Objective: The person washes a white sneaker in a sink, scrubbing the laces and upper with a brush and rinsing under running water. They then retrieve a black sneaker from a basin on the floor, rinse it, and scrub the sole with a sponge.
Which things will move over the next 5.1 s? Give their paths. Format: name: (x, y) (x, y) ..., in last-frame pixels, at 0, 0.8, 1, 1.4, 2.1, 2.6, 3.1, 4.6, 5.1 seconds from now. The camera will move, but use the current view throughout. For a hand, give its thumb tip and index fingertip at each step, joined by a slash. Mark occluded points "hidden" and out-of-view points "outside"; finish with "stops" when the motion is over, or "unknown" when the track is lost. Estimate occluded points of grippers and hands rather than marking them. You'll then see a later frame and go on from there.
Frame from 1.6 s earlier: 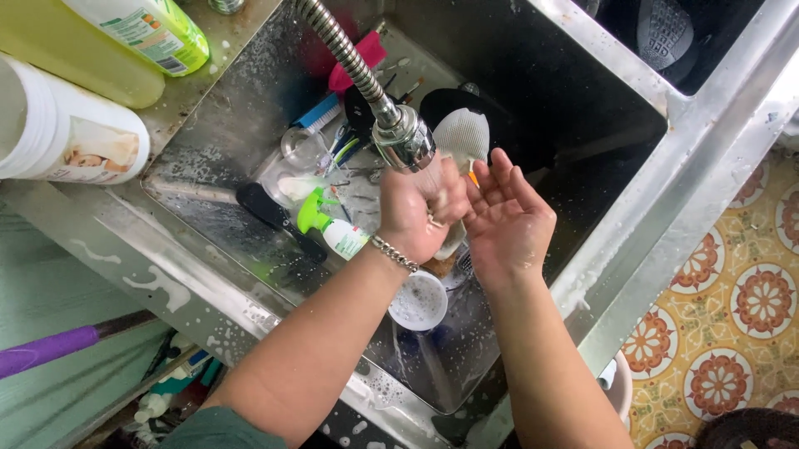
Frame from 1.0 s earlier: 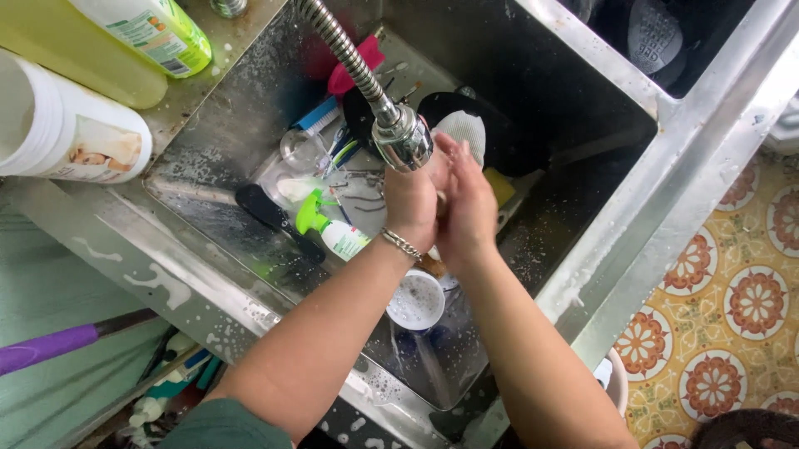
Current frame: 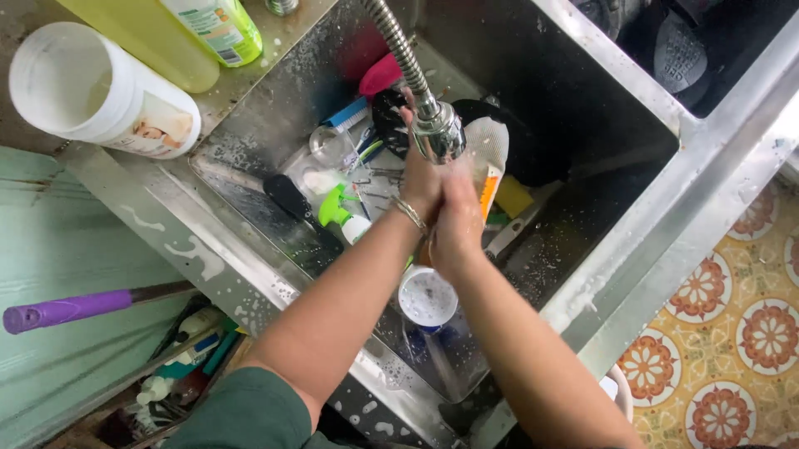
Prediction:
white mesh sneaker with orange and neon accents: (482, 165) (482, 165) (482, 165) (449, 224) (440, 313) (453, 277) (548, 218) (535, 301) (508, 333)
left hand: (463, 113)/(463, 122) (408, 117)/(424, 116) (426, 139)/(425, 132) (460, 203)/(428, 162) (427, 203)/(426, 181) (444, 175)/(431, 165) (447, 174)/(448, 167) (484, 227)/(486, 194) (450, 221)/(456, 183)
right hand: (451, 152)/(440, 150) (478, 142)/(465, 164) (468, 176)/(503, 185) (477, 197)/(475, 203) (452, 220)/(470, 207) (448, 204)/(466, 185) (505, 155)/(528, 140) (503, 194)/(515, 211) (467, 190)/(478, 209)

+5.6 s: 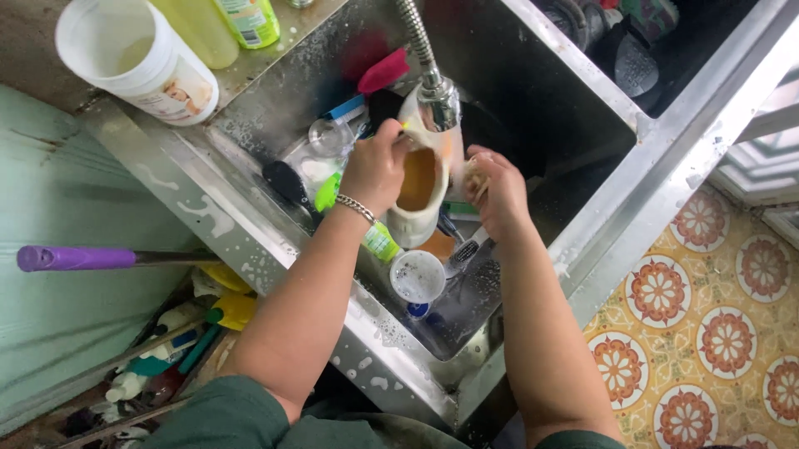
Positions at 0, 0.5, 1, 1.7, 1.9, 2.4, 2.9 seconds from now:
white mesh sneaker with orange and neon accents: (422, 168) (378, 151) (378, 278) (373, 355) (365, 360) (356, 350) (358, 347)
beige shoelace bundle: (474, 185) (462, 177) (451, 171) (487, 274) (443, 389) (367, 387) hidden
left hand: (405, 139)/(402, 140) (365, 135)/(358, 132) (366, 269)/(359, 265) (369, 354)/(363, 345) (366, 343)/(362, 333) (374, 341)/(346, 349) (346, 376)/(350, 367)
right hand: (482, 145)/(465, 154) (456, 128)/(438, 143) (450, 147)/(441, 135) (494, 242)/(490, 278) (442, 389)/(418, 358) outside/(348, 448) outside/(302, 408)

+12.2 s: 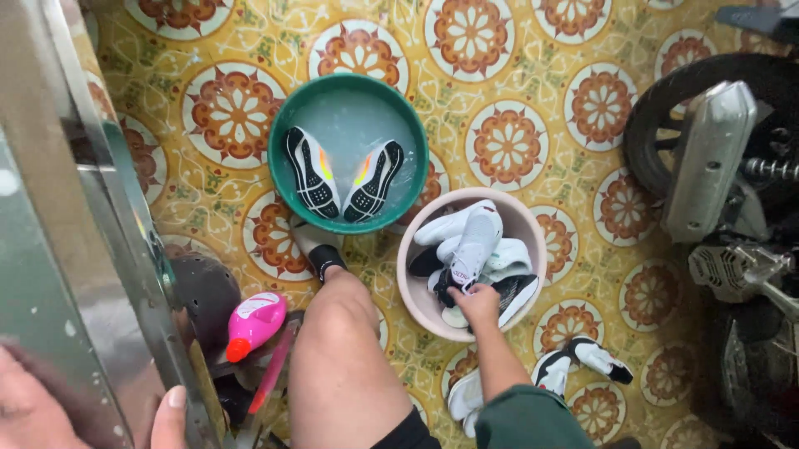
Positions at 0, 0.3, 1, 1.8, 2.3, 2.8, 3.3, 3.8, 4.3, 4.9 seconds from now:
white sneaker with black heel and maroon trim: (471, 249) (468, 249) (269, 273) outside outside outside outside outside outside outside
white shoelace: hidden hidden (331, 404) hidden hidden outside outside outside outside outside
right hand: (450, 289)/(467, 301) (468, 282)/(472, 283) (313, 421)/(337, 426) unknown

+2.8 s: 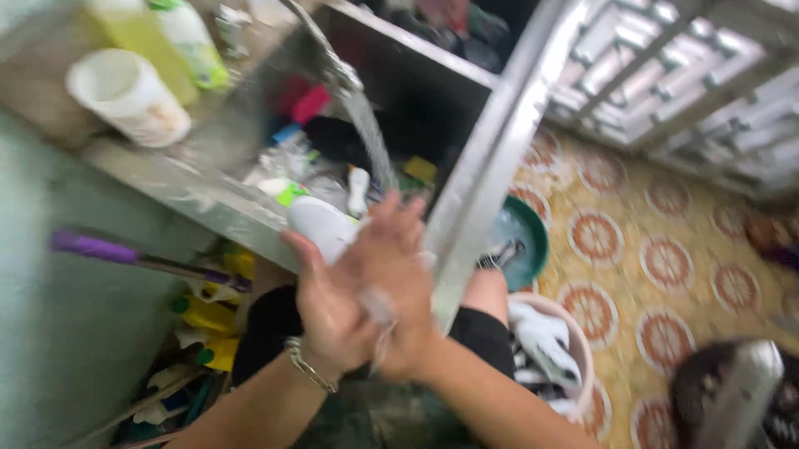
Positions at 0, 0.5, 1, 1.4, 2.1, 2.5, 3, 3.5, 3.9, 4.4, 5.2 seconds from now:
white sneaker with black heel and maroon trim: (330, 234) (330, 234) (330, 234) (335, 246) (396, 329) (397, 304) (509, 297) (565, 369) (510, 341) hidden hidden
white shoelace: (378, 312) (434, 294) (480, 280) (447, 288) (387, 302) (386, 290) hidden hidden hidden hidden hidden
left hand: (306, 238)/(400, 205) (342, 394)/(409, 324) (361, 276)/(352, 241) (332, 269)/(349, 254) (387, 276)/(388, 271) (381, 266)/(382, 253) (382, 266)/(393, 253) (335, 255)/(338, 248) (384, 250)/(392, 237) (363, 226)/(369, 215) (321, 186)/(322, 177)
right hand: (367, 322)/(357, 235) (323, 348)/(297, 272) (468, 284)/(460, 281) (355, 295)/(340, 283) (402, 312)/(373, 276) (393, 375)/(417, 300) (526, 358)/(564, 321) (552, 401)/(574, 411) (525, 350)/(559, 357) (391, 172)/(387, 156) (352, 156)/(360, 154)

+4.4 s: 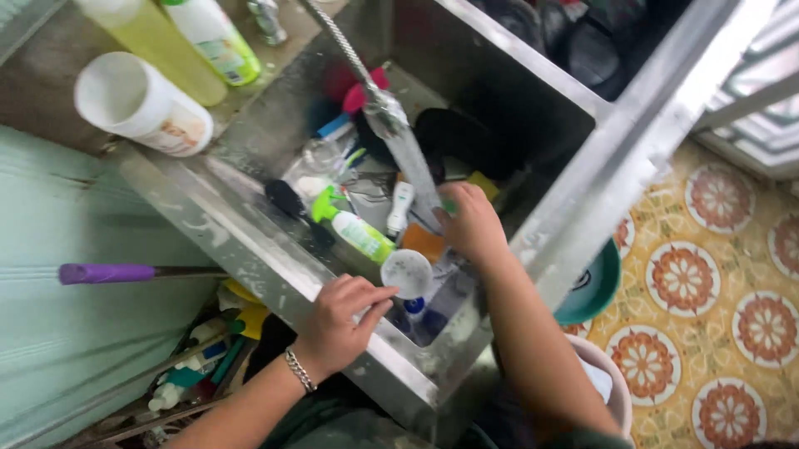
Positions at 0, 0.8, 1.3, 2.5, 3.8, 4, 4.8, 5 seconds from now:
black sneaker: (385, 140) (393, 146) (390, 220) (402, 236) (367, 179) stops
black sneaker: (459, 137) (459, 137) (459, 137) (459, 137) (460, 147) (449, 133) (393, 229) (396, 235)
left hand: (389, 305)/(398, 290) (349, 242)/(353, 226) (371, 188)/(382, 192) (403, 225)/(394, 207) (375, 185)/(361, 167) (389, 189)/(384, 181) (386, 200)/(385, 217) (384, 204)/(390, 218)
right hand: (443, 209)/(442, 188) (404, 170)/(414, 166) (413, 232)/(421, 231) (415, 233)/(416, 229) (478, 180)/(479, 176) (459, 159)/(454, 152) (397, 257)/(388, 221) (409, 251)/(394, 223)

